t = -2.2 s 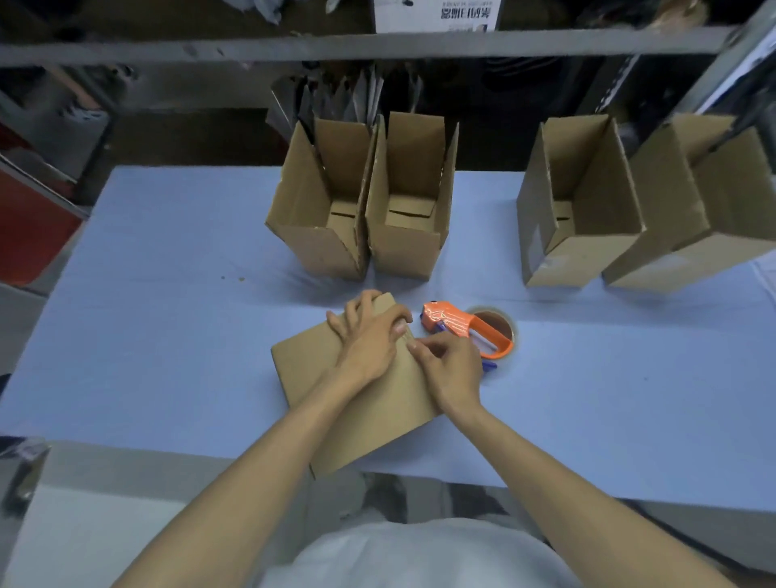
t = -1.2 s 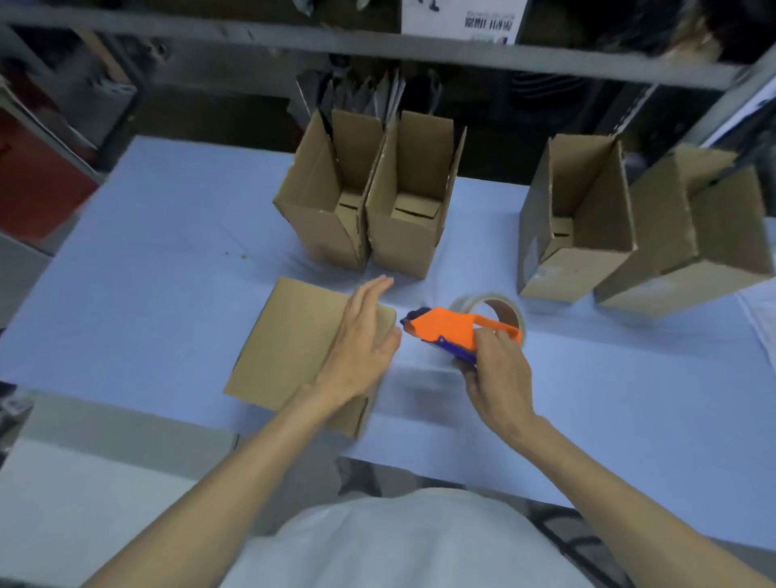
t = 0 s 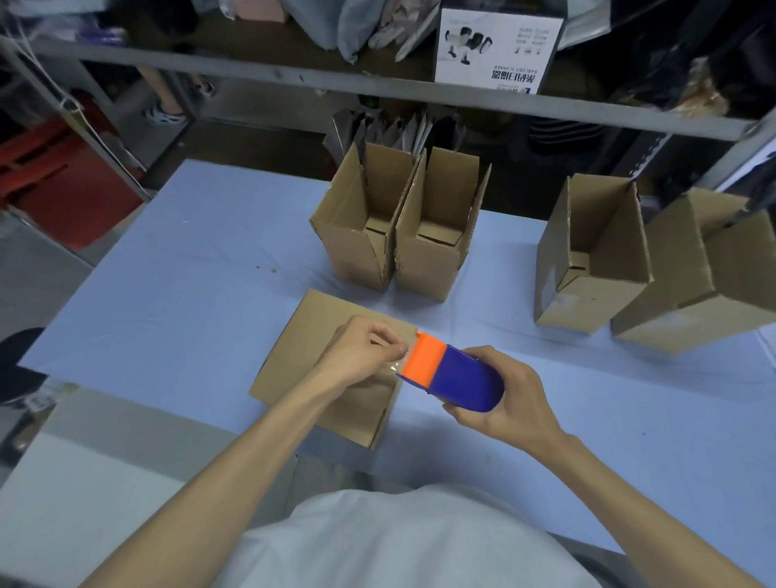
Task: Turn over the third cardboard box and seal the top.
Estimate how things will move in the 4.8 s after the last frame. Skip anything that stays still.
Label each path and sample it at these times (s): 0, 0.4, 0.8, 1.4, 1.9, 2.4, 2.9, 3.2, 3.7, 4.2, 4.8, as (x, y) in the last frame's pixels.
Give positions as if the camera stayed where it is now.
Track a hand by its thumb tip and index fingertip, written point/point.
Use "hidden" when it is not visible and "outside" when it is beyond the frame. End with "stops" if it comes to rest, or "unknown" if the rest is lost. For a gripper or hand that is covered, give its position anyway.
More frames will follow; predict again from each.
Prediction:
orange and blue tape dispenser: (451, 372) (442, 368) (440, 373) (485, 397) (478, 393) (473, 392) (460, 392) (429, 380) (473, 378) (471, 367) (458, 369)
left hand: (401, 346)/(405, 352) (388, 347)/(393, 346) (387, 352)/(387, 355) (366, 344)/(362, 350) (366, 344)/(359, 346) (363, 344)/(358, 345) (364, 347)/(340, 325) (366, 347)/(337, 326) (398, 374)/(403, 375) (428, 327)/(438, 344) (400, 351)/(409, 349)
right hand: (441, 409)/(458, 356) (430, 407)/(447, 348) (434, 408)/(446, 351) (479, 426)/(488, 380) (472, 422)/(481, 380) (470, 421)/(476, 381) (462, 417)/(467, 386) (431, 397)/(443, 377) (469, 396)/(486, 383) (461, 407)/(471, 340) (451, 411)/(453, 344)

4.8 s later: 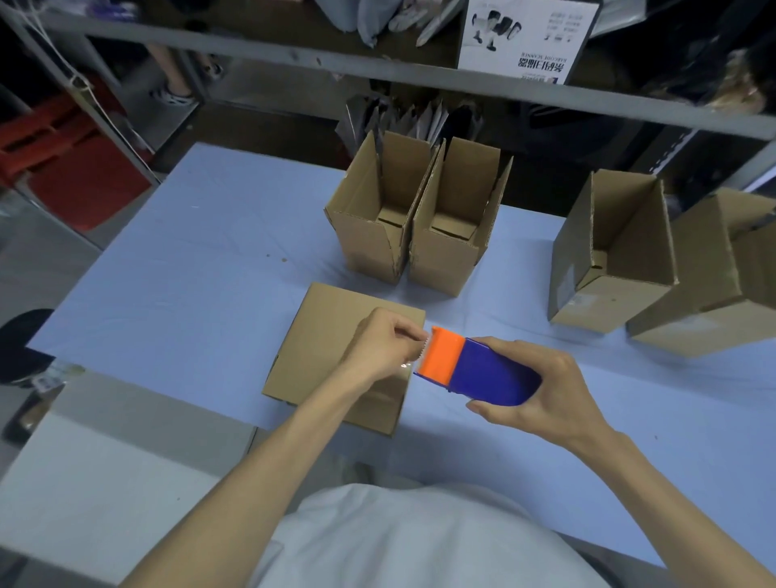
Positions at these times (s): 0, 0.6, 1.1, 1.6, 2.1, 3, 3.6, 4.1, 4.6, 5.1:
brown cardboard box: (343, 358) (343, 358) (343, 358) (347, 356) (349, 356) (351, 356) (406, 308) (382, 354) (379, 356) (383, 347)
orange and blue tape dispenser: (479, 367) (490, 385) (477, 392) (471, 392) (490, 394) (490, 359) (505, 363) stops
left hand: (416, 346)/(425, 344) (376, 346)/(387, 350) (380, 358)/(386, 360) (382, 361)/(378, 358) (376, 360)/(368, 353) (423, 332)/(410, 304) (356, 277)/(339, 258) (374, 340)/(309, 313) (362, 327)/(316, 317) (380, 333)/(375, 326)
right hand: (469, 409)/(474, 342) (489, 421)/(485, 365) (478, 425)/(473, 378) (471, 425)/(469, 378) (457, 404)/(462, 388) (488, 392)/(483, 350) (437, 295)/(485, 266) (406, 323)/(452, 283) (379, 332)/(446, 278) (381, 331)/(387, 330)

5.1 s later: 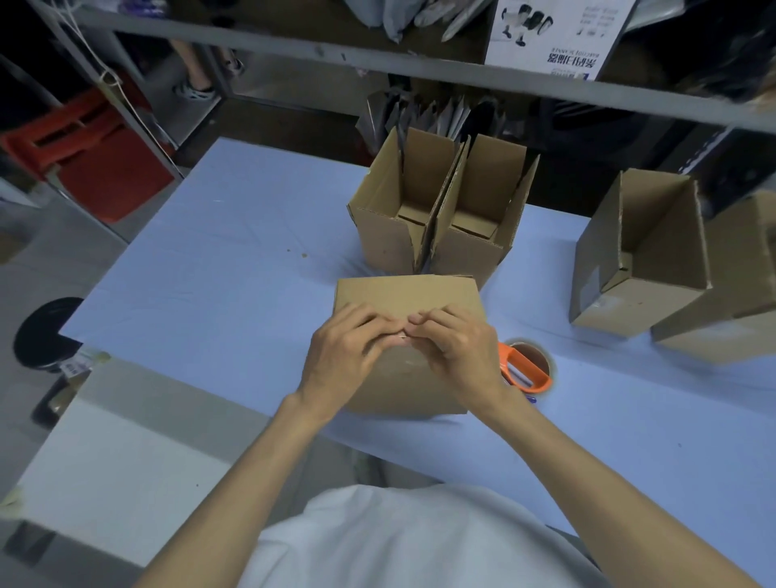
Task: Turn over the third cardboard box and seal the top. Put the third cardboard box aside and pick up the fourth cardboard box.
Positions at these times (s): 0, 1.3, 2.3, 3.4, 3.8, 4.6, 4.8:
brown cardboard box: (406, 344) (410, 344) (385, 309) (596, 208) (575, 225) (571, 232) (571, 232)
left hand: (404, 331)/(398, 324) (434, 308)/(400, 308) (386, 323)/(327, 234) (560, 184)/(554, 177) (548, 200)/(548, 184) (456, 230)/(464, 228) (473, 218)/(481, 215)
right hand: (405, 328)/(410, 328) (439, 351)/(444, 348) (450, 298)/(459, 309) (652, 214)/(671, 163) (613, 228)/(629, 195) (506, 240)/(504, 219) (491, 240)/(483, 212)

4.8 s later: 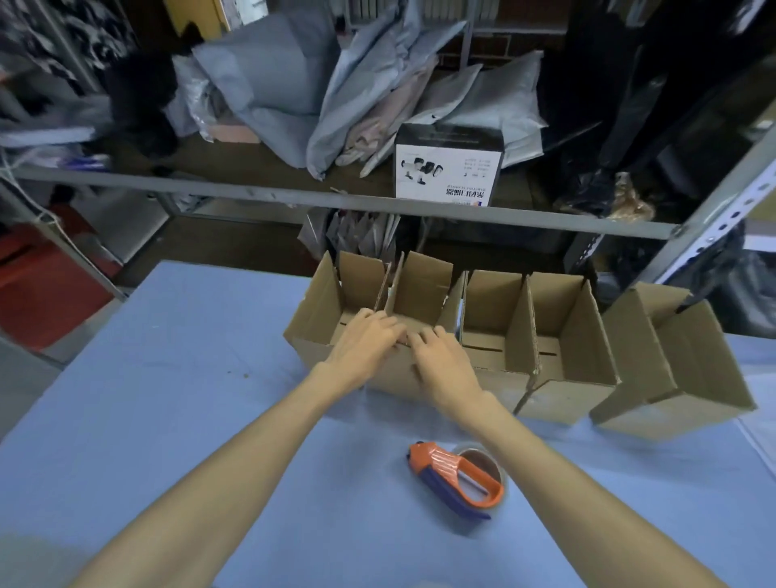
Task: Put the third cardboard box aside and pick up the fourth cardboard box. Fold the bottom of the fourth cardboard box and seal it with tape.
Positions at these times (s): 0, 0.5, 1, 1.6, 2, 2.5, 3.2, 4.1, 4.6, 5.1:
brown cardboard box: (418, 321) (429, 451) (310, 511) (301, 500) (300, 487) (294, 483) (286, 486) stops
orange and blue tape dispenser: (458, 478) (458, 478) (458, 478) (458, 478) (458, 478) (452, 472) (430, 484) (408, 529) (401, 528) (397, 521)
left hand: (399, 340)/(406, 335) (400, 340)/(403, 365) (356, 404)/(342, 423) (363, 434)/(372, 424) (375, 441)/(384, 429) (358, 515)/(347, 436) (387, 464)/(394, 473) (351, 492)/(357, 499) (348, 490)/(350, 497) (337, 497)/(344, 508)
right hand: (418, 358)/(408, 331) (459, 370)/(445, 369) (378, 451)/(381, 427) (359, 463)/(358, 462) (371, 498)/(369, 503) (442, 498)/(463, 471) (444, 519)/(445, 490) (416, 571)/(423, 505) (396, 570)/(410, 495) (398, 564)/(401, 484)

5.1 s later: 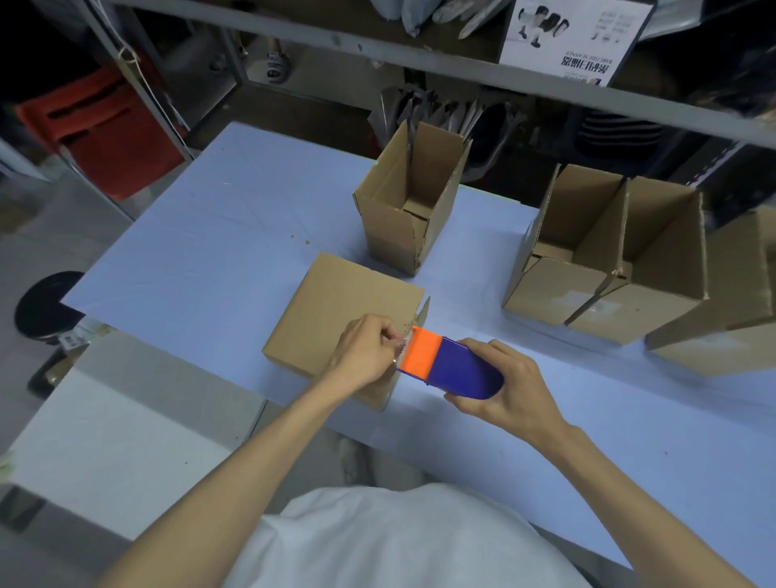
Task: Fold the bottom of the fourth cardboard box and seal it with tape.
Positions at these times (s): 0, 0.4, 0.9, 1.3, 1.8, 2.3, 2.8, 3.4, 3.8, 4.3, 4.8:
orange and blue tape dispenser: (451, 364) (481, 377) (467, 376) (463, 377) (456, 378) (437, 375) (465, 366) (500, 347) (504, 340) (477, 345) (465, 346)
left hand: (392, 343)/(399, 350) (389, 333)/(385, 339) (380, 344)/(373, 351) (380, 341)/(376, 349) (376, 343)/(358, 346) (390, 354)/(386, 341) (398, 371)/(400, 375) (445, 318)/(453, 332) (426, 315)/(444, 323) (419, 331)/(422, 329) (396, 337)/(406, 335)
right hand: (443, 400)/(456, 340) (471, 410)/(487, 362) (457, 399)/(474, 366) (455, 398)/(472, 366) (447, 399)/(466, 370) (426, 392)/(453, 377) (451, 381)/(475, 362) (481, 382)/(502, 319) (490, 375)/(508, 313) (461, 381)/(477, 320) (451, 382)/(466, 335)

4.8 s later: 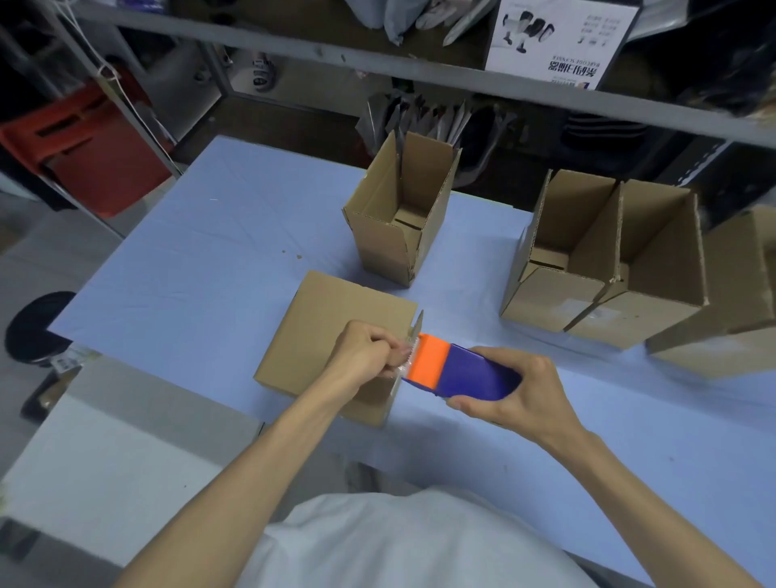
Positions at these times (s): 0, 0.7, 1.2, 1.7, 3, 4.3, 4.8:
brown cardboard box: (338, 346) (338, 346) (340, 348) (344, 347) (349, 345) (391, 367) (390, 364)
orange and blue tape dispenser: (463, 370) (475, 366) (468, 364) (457, 365) (490, 348) (508, 365) (508, 365)
left hand: (392, 357)/(402, 356) (392, 338)/(388, 338) (385, 335)/(373, 333) (392, 346)/(391, 338) (407, 355)/(407, 350) (387, 352)/(359, 342) (383, 340)/(355, 332)
right hand: (451, 406)/(464, 357) (459, 385)/(480, 348) (452, 382)/(475, 346) (442, 381)/(467, 356) (490, 367)/(494, 329) (418, 337)/(444, 299) (399, 351)/(445, 293)

